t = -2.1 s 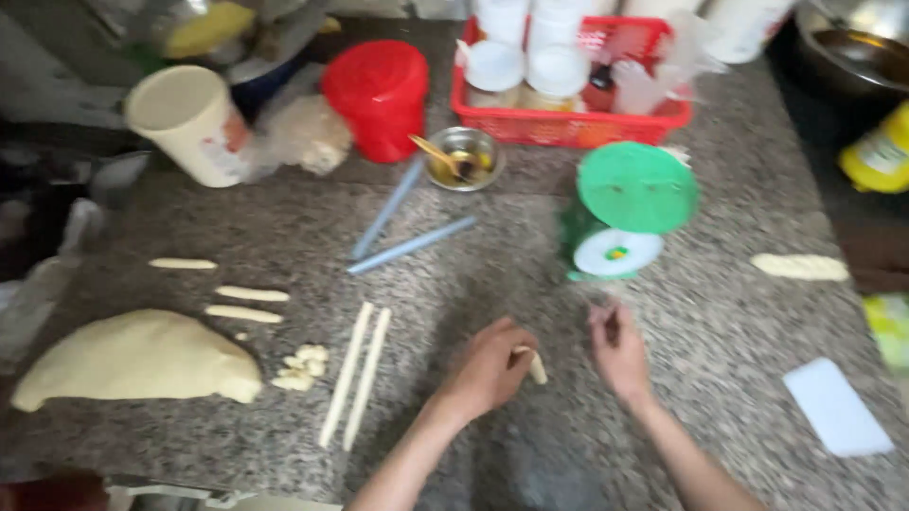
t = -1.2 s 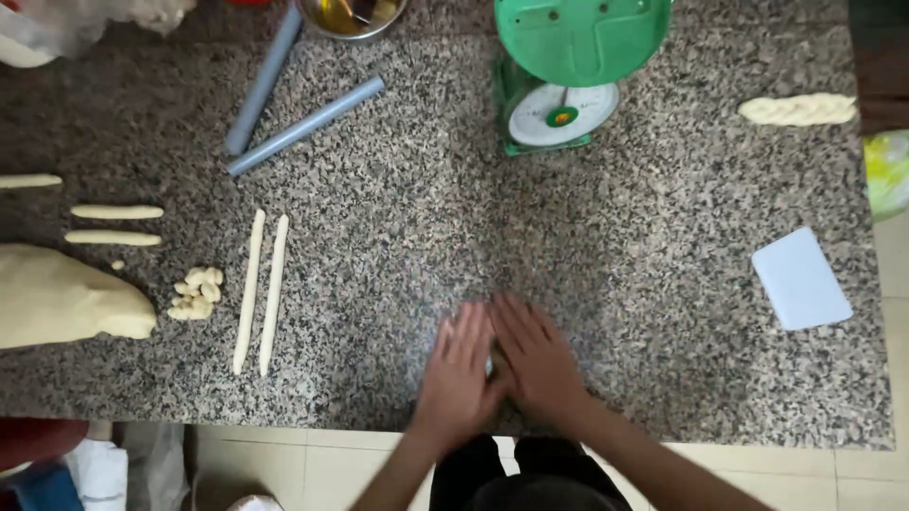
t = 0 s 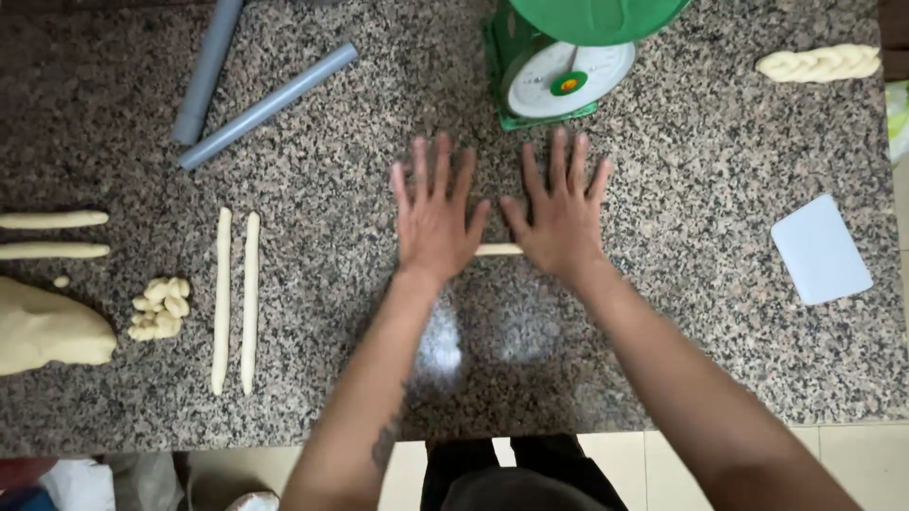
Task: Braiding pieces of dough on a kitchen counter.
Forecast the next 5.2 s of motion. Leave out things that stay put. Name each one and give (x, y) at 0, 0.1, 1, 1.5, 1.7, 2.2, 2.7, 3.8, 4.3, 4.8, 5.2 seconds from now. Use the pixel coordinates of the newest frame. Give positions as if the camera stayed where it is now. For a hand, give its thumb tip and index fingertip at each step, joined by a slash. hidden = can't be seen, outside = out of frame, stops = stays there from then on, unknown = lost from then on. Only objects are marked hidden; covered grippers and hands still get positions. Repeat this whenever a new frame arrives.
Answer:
dough strand: (497, 250) (497, 271) (510, 333) (502, 264) (507, 294) (488, 260) (490, 295) (505, 293) (495, 260) (502, 347) (482, 281)
left hand: (489, 200)/(472, 147) (498, 255)/(501, 207) (493, 377)/(500, 326) (498, 216)/(472, 167) (494, 289)/(488, 234) (459, 210)/(437, 159) (463, 282)/(448, 236) (484, 281)/(484, 235) (461, 213)/(435, 161) (501, 377)/(491, 330) (479, 256)/(474, 204)
right hand: (503, 200)/(528, 149) (503, 257)/(505, 201) (526, 375)/(514, 329) (509, 221)/(529, 171) (511, 303)/(501, 250) (506, 223)/(518, 172) (523, 276)/(511, 232) (511, 292)/(505, 241) (527, 219)/(540, 166) (493, 374)/(487, 323) (480, 245)/(480, 198)

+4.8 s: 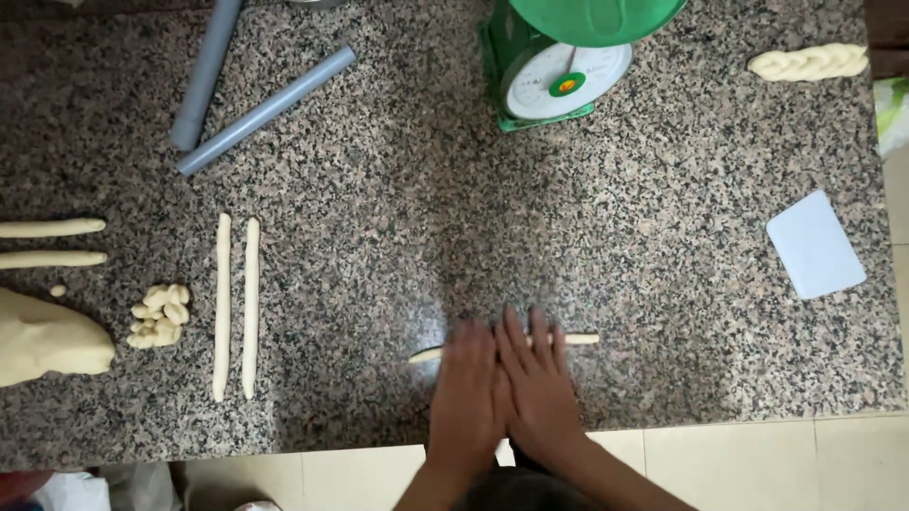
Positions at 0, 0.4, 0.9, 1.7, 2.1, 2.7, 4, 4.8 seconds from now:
dough strand: (504, 345) (482, 280) (497, 272) (514, 279) (512, 353) (512, 336) (493, 287) (506, 281)
left hand: (504, 375)/(493, 328) (479, 255)/(473, 204) (460, 230)/(438, 185) (496, 242)/(478, 193) (490, 399)/(482, 353) (469, 371)/(471, 322) (464, 254)/(452, 206) (494, 258)/(483, 214)
right hand: (496, 372)/(489, 321) (480, 244)/(479, 197) (504, 224)/(518, 177) (541, 234)/(556, 187) (538, 401)/(541, 346) (544, 349)/(541, 301) (501, 264)/(520, 204) (525, 254)/(530, 203)

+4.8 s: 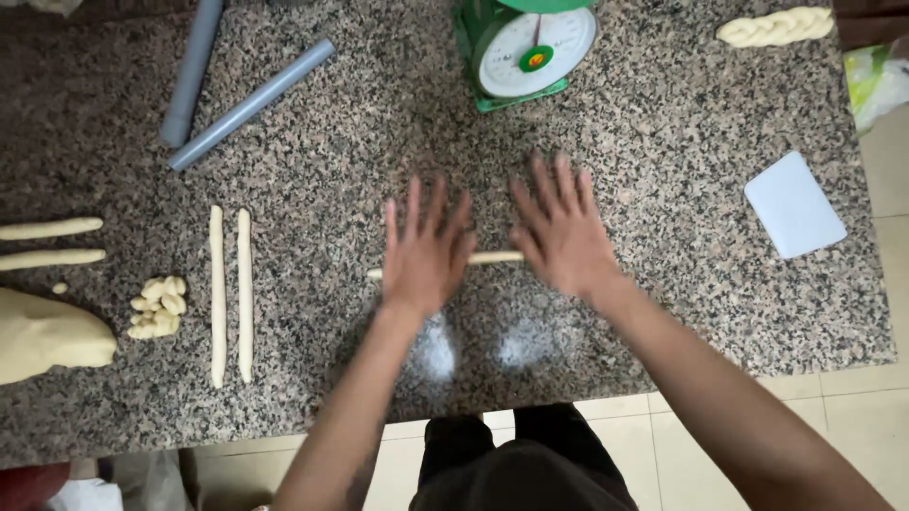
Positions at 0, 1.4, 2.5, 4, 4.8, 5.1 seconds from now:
dough strand: (491, 257) (440, 256) (475, 307) (362, 289) (361, 281) (361, 281)
left hand: (478, 234)/(467, 194) (411, 216)/(388, 170) (399, 334)/(374, 294) (368, 385)/(351, 371) (254, 372)/(240, 365) (234, 316)/(224, 306)
right hand: (507, 229)/(510, 180) (437, 219)/(440, 171) (563, 319)/(562, 267) (364, 198)/(354, 190) (254, 221)/(253, 217) (289, 232)/(286, 211)

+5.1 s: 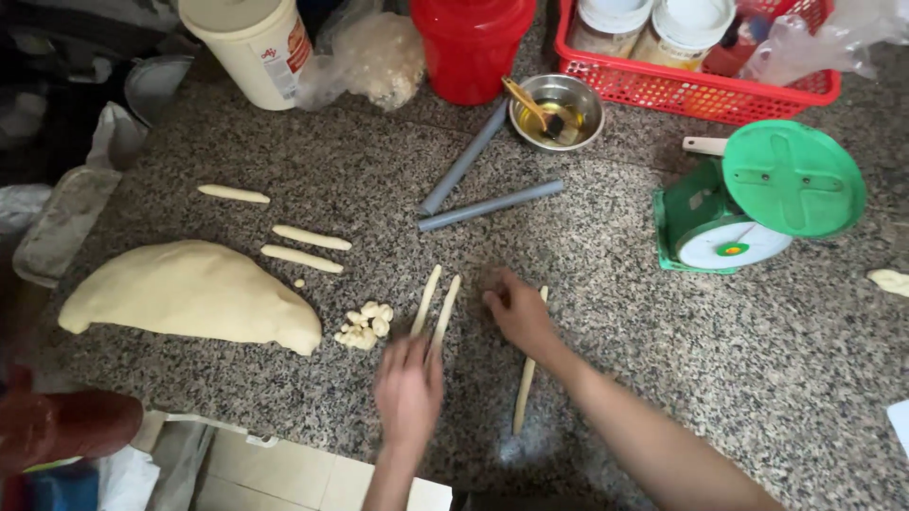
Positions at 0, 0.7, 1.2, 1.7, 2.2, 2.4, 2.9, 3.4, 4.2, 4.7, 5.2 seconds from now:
dough strand: (442, 324) (492, 368) (623, 407) (622, 346) (620, 324) (630, 330) (638, 355) (594, 337) (594, 337) hidden hidden
dough strand: (422, 315) (422, 315) (422, 315) (422, 315) (422, 315) (422, 315) (422, 315) (416, 329) (492, 333) (487, 322) (484, 323)
left hand: (434, 350)/(425, 338) (471, 357)/(477, 340) (536, 355)/(546, 329) (548, 294)/(548, 286) (543, 289)/(544, 282) (543, 290)/(543, 288) (483, 308)/(483, 286) (404, 396)/(390, 379) (438, 355)/(439, 338) (430, 354)/(432, 341) (424, 359)/(424, 345)
right hand: (492, 300)/(493, 283) (497, 391)/(502, 332) (595, 422)/(590, 414) (601, 379)/(604, 382) (604, 376)/(611, 391) (610, 382)/(627, 405) (643, 378)/(655, 384) (453, 271)/(442, 253) (560, 306)/(557, 305) (555, 287)/(551, 289) (555, 289)/(553, 289)

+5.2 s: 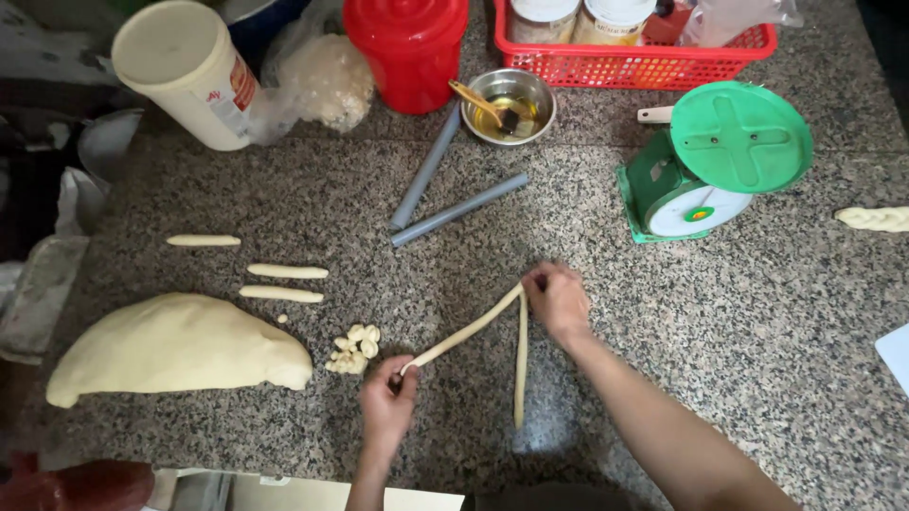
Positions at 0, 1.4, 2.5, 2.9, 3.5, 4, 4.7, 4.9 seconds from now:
dough strand: (521, 359) (521, 359) (553, 310) (565, 322) (585, 323) stops
dough strand: hidden (560, 311) (594, 306) (578, 278) (517, 323) (504, 324) (486, 338) (486, 338)
dough strand: (467, 329) (471, 320) (482, 332) (482, 332) (478, 328) (496, 308) (595, 357) (602, 366)
left hand: (415, 375)/(413, 361) (422, 317)/(420, 307) (565, 319)/(569, 307) (617, 358)/(625, 340) (446, 353)/(438, 322) (465, 296)/(467, 282) (562, 360)/(568, 345) (568, 365)/(577, 352)
right hand: (532, 284)/(530, 284) (529, 299)/(535, 293) (587, 304)/(585, 312) (569, 262)/(575, 272) (496, 335)/(503, 334) (472, 354)/(470, 334) (602, 339)/(610, 324) (601, 335)/(606, 325)

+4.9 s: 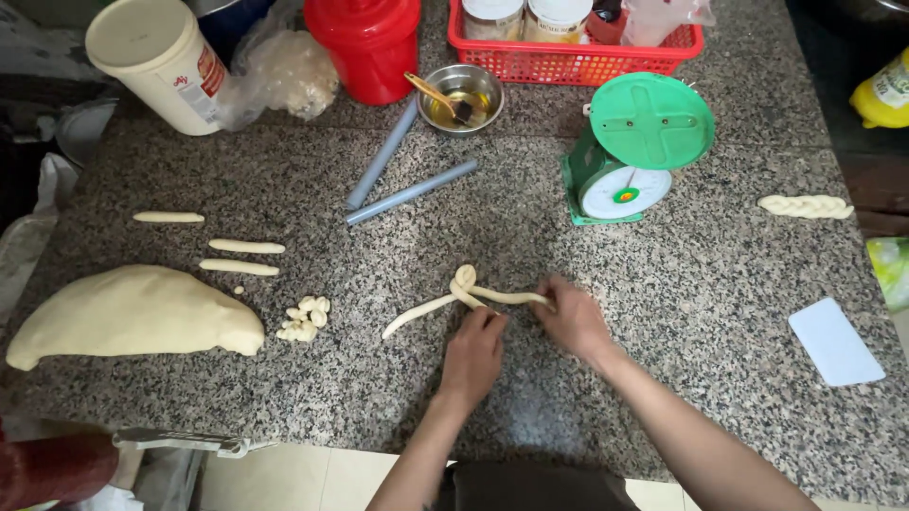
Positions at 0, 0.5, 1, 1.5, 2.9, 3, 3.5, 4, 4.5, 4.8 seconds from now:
dough strand: (513, 298) (478, 293) (436, 317) (443, 313) (427, 325) (427, 325) (426, 324) (429, 316) (460, 329) (460, 328)
dough strand: (422, 309) (422, 309) (419, 309) (433, 293) (454, 321) (448, 317) (454, 328) (454, 328) (475, 341) (479, 333)
dough strand: (473, 302) (450, 320) (450, 320) (450, 320) (466, 309) (452, 320) (437, 336) stops
left hand: (494, 335)/(505, 323) (448, 358)/(463, 334) (399, 332)/(397, 331) (434, 289)/(432, 279) (505, 358)/(504, 350) (500, 374)/(499, 363) (406, 345)/(405, 322) (429, 321)/(429, 317) (465, 349)/(474, 334) (477, 354)/(478, 342)
right hand: (532, 311)/(538, 302) (470, 300)/(473, 294) (423, 329)/(426, 319) (405, 360)/(410, 332) (467, 314)/(471, 303) (455, 323)/(460, 311) (444, 347)/(446, 332) (433, 367)/(438, 328) (489, 364)/(501, 338) (492, 338)/(501, 333)

